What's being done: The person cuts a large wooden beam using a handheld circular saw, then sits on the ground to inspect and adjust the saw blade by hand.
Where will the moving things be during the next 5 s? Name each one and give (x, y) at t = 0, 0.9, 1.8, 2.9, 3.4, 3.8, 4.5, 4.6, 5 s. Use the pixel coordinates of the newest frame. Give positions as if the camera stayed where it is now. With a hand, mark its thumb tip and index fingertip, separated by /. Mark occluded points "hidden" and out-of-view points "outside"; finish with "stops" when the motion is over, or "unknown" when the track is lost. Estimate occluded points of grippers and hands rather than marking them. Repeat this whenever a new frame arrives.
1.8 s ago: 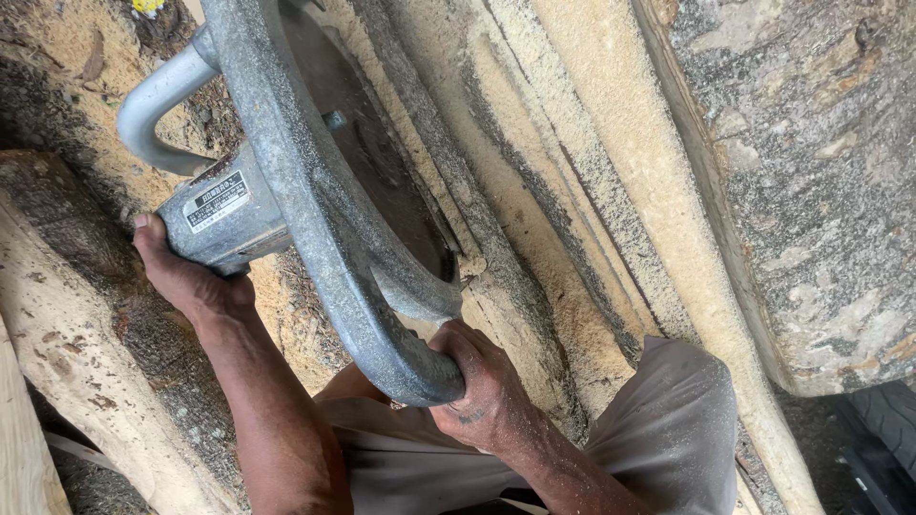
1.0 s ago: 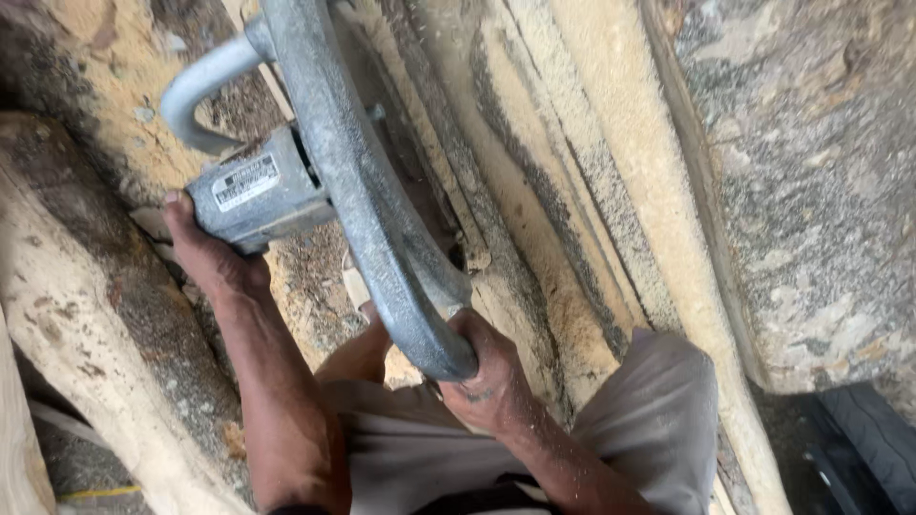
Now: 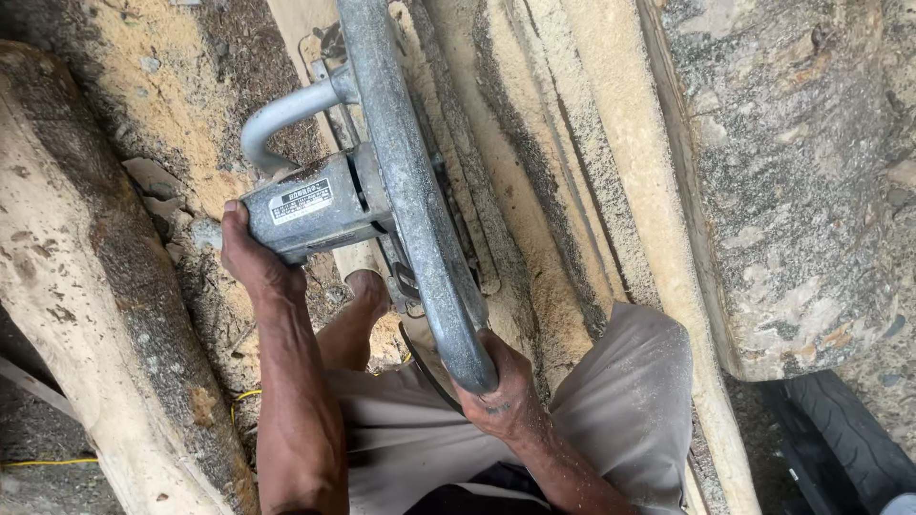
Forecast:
large grey circular saw: (394, 179) (373, 163) (364, 114) (397, 135) (410, 133) (404, 129) (397, 122) stops
left hand: (234, 212)/(250, 206) (216, 186)/(240, 178) (203, 132)/(217, 127) (365, 92)/(337, 51) (359, 49)/(350, 39) (343, 75)/(346, 52) (330, 61)/(334, 44) (328, 56)/(331, 44) (336, 44)/(334, 43)
right hand: (453, 364)/(460, 358) (445, 351)/(457, 334) (435, 305)/(447, 291) (473, 314)/(487, 287) (472, 301)/(489, 292) (466, 302)/(484, 298) (461, 311)/(484, 298) (462, 312)/(486, 295) (469, 303)/(491, 302)

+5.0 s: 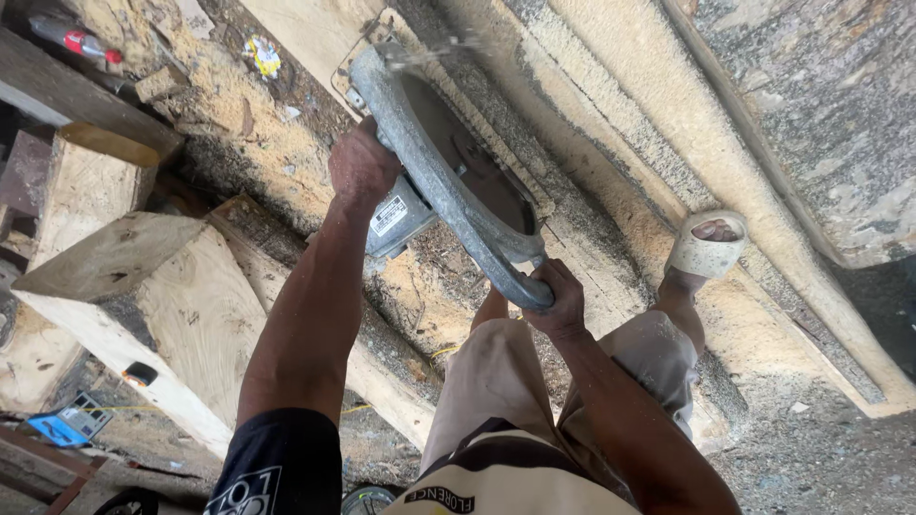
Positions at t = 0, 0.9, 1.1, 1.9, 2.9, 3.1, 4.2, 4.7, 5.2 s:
large grey circular saw: (434, 176) (430, 172) (428, 171) (426, 167) (426, 161) (426, 163) (427, 159) (435, 156) (429, 164)
left hand: (379, 134)/(379, 129) (379, 144)/(373, 120) (387, 143)/(376, 128) (377, 141)/(375, 118) (369, 134)/(364, 119) (369, 138)/(364, 125) (374, 134)/(360, 115) (375, 128)/(367, 120) (380, 129)/(371, 130)
right hand: (522, 283)/(536, 280) (522, 286)/(534, 278) (523, 286)/(533, 278) (521, 287)/(531, 280) (501, 282)/(518, 271) (499, 281)/(519, 266) (503, 285)/(518, 274) (518, 281)/(524, 257) (520, 281)/(529, 268)

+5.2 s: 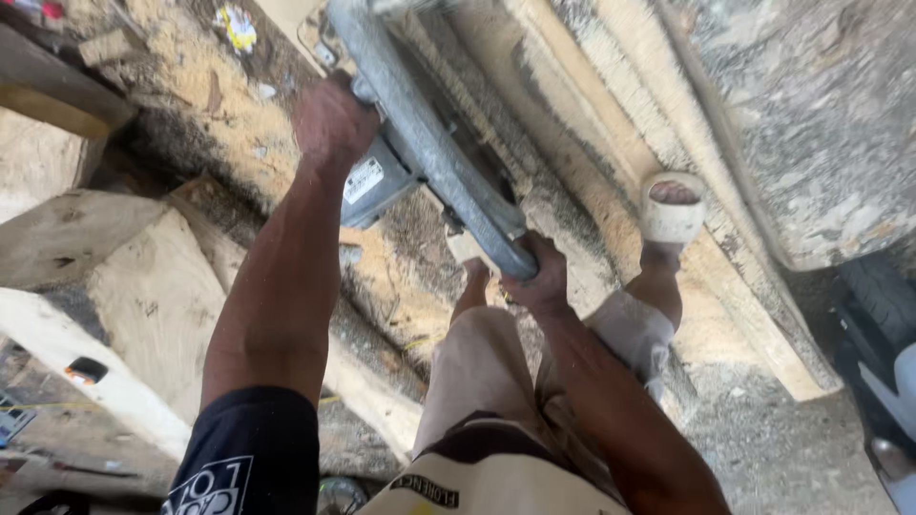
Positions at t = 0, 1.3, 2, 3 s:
large grey circular saw: (412, 136) (400, 123) (396, 118) (388, 110)
left hand: (360, 98)/(350, 99) (352, 97)/(335, 72) (344, 96)/(329, 68) (341, 81)/(329, 67)
right hand: (504, 258)/(512, 245) (488, 249)/(503, 236) (484, 245)/(501, 233) (474, 235)/(495, 229)

